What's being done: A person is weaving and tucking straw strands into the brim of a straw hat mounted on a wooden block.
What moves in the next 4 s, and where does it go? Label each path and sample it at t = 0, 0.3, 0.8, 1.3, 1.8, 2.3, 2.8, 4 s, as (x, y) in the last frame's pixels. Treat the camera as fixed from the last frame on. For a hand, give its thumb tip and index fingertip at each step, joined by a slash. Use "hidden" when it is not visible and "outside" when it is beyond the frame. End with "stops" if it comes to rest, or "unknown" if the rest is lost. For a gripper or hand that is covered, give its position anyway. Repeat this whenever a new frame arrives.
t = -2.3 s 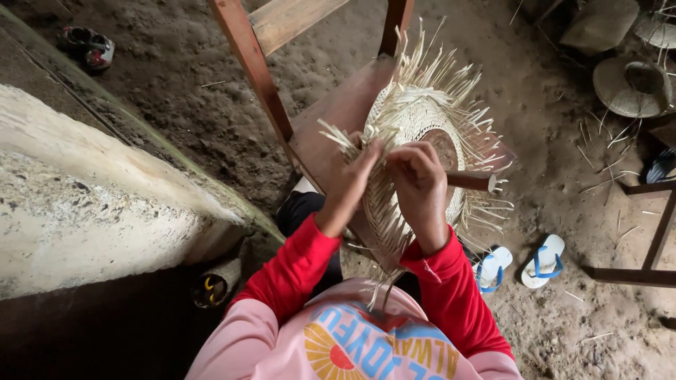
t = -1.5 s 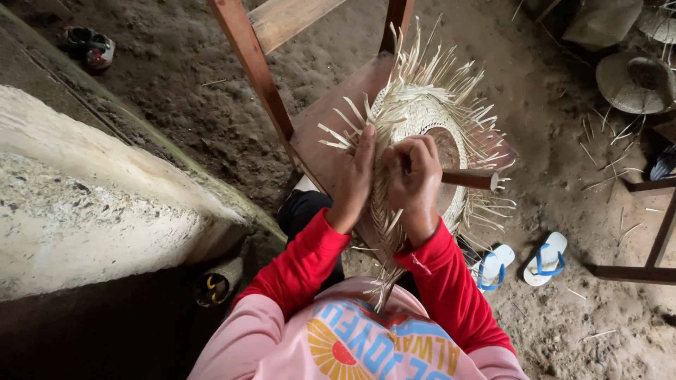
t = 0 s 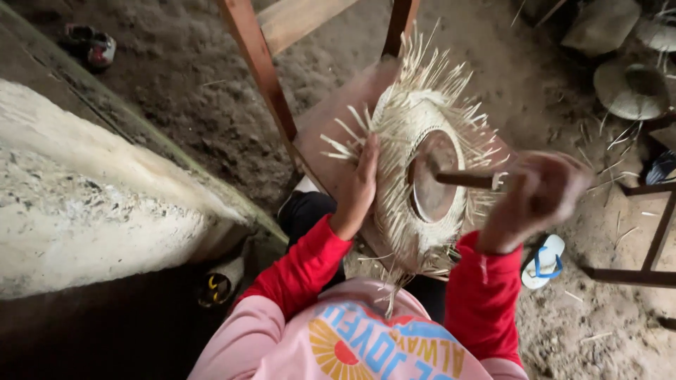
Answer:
left hand: (364, 161)/(373, 139) (372, 139)/(380, 147) (383, 226)/(382, 219) (382, 229)/(381, 190) (371, 192)/(374, 183) (372, 196)/(368, 187) (378, 192)/(379, 186) (372, 197)/(367, 181)
right hand: (530, 164)/(523, 166) (503, 166)/(507, 171) (493, 134)/(497, 147) (400, 235)/(394, 224) (396, 222)/(401, 214) (398, 223)/(407, 206) (401, 223)/(405, 223) (402, 221)/(402, 216)

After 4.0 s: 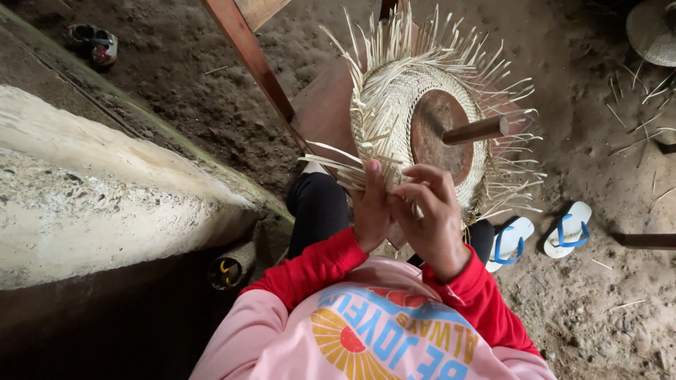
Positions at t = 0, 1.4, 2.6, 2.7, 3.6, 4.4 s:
left hand: (372, 173)/(366, 156) (366, 151)/(367, 148) (368, 152)/(379, 152) (369, 153)/(381, 154) (369, 153)/(378, 149) (372, 158)/(372, 149)
right hand: (395, 194)/(395, 189) (394, 190)/(391, 189) (384, 188)/(386, 188) (385, 184)/(385, 185) (399, 170)/(388, 169) (393, 171)/(390, 174)

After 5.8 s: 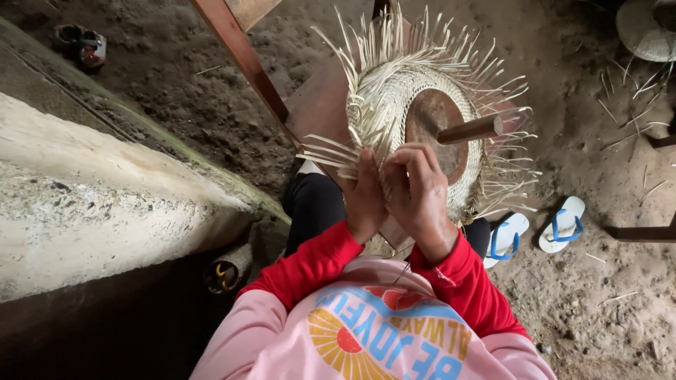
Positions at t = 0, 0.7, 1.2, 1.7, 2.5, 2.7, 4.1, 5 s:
left hand: (372, 156)/(377, 151) (365, 161)/(368, 148) (371, 159)/(375, 151) (362, 126)/(347, 138) (358, 137)/(360, 168) (358, 136)/(358, 173) (370, 153)/(366, 156) (375, 144)/(373, 151)
right hand: (393, 160)/(390, 162) (384, 171)/(379, 168) (388, 157)/(389, 161) (392, 149)/(397, 149) (393, 155)/(386, 158) (396, 143)/(390, 149) (374, 166)/(380, 154) (389, 144)/(396, 139)

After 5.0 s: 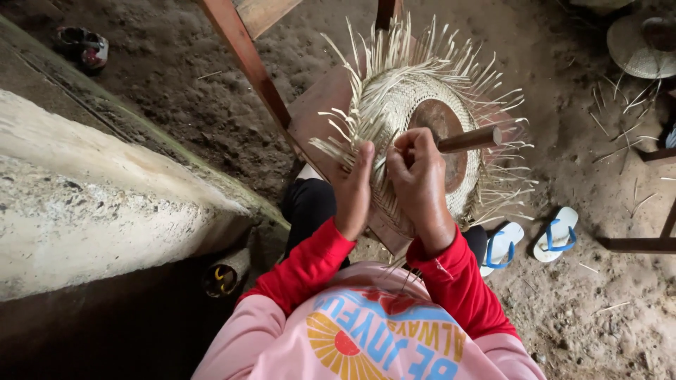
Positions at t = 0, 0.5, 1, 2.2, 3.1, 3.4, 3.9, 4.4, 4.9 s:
left hand: (377, 151)/(375, 157) (364, 140)/(365, 165) (364, 147)/(377, 157) (367, 142)/(366, 134) (370, 141)/(372, 134) (374, 138)/(377, 135) (364, 113)/(369, 114) (365, 125)/(378, 136) (367, 125)/(377, 130)
right hand: (391, 151)/(398, 146) (376, 157)/(377, 155) (388, 140)/(394, 144) (384, 139)/(389, 143) (385, 129)/(391, 135) (402, 122)/(403, 132) (388, 125)/(387, 126) (378, 132)/(384, 135) (387, 127)/(400, 118)

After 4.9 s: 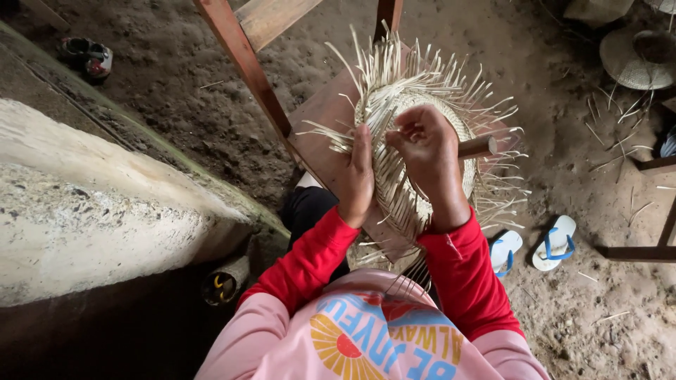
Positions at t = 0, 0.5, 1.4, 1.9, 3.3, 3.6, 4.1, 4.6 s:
woven straw hat: (423, 150) (423, 151) (424, 151) (424, 151) (436, 164) (427, 165) (418, 159) (417, 161)
round wooden block with handle: (461, 150) (461, 150) (461, 150) (461, 150) (456, 174) (444, 171) (433, 166) (433, 166)
left hand: (367, 133)/(377, 138) (365, 129)/(378, 145) (363, 133)/(372, 135) (370, 134)/(381, 145) (383, 213)/(386, 221) (375, 215)/(370, 215) (362, 201)/(366, 201) (364, 206)/(373, 209)
right hand: (387, 135)/(399, 127) (373, 138)/(379, 134) (386, 133)/(387, 126) (378, 124)/(385, 124) (561, 126)/(524, 140) (544, 141)/(506, 155) (482, 203)/(486, 199) (394, 229)/(389, 219)

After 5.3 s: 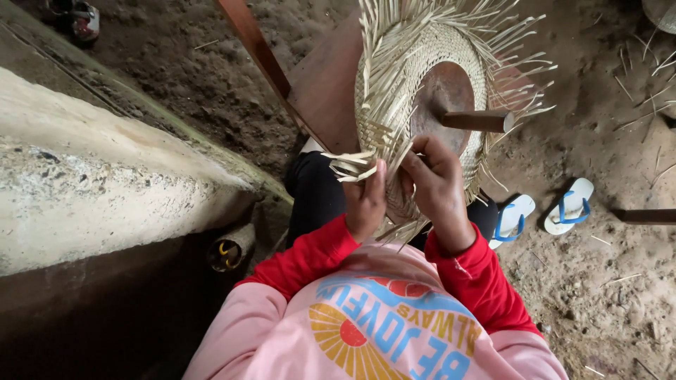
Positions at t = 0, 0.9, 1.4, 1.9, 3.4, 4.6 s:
left hand: (381, 170)/(382, 167) (389, 161)/(391, 170) (387, 175)/(382, 164) (389, 176)/(385, 167) (386, 140)/(375, 136) (392, 137)/(382, 136)
right hand: (405, 151)/(400, 157) (406, 147)/(410, 157) (417, 147)/(422, 145) (403, 180)/(407, 166) (404, 153)/(402, 159) (405, 134)/(407, 139)

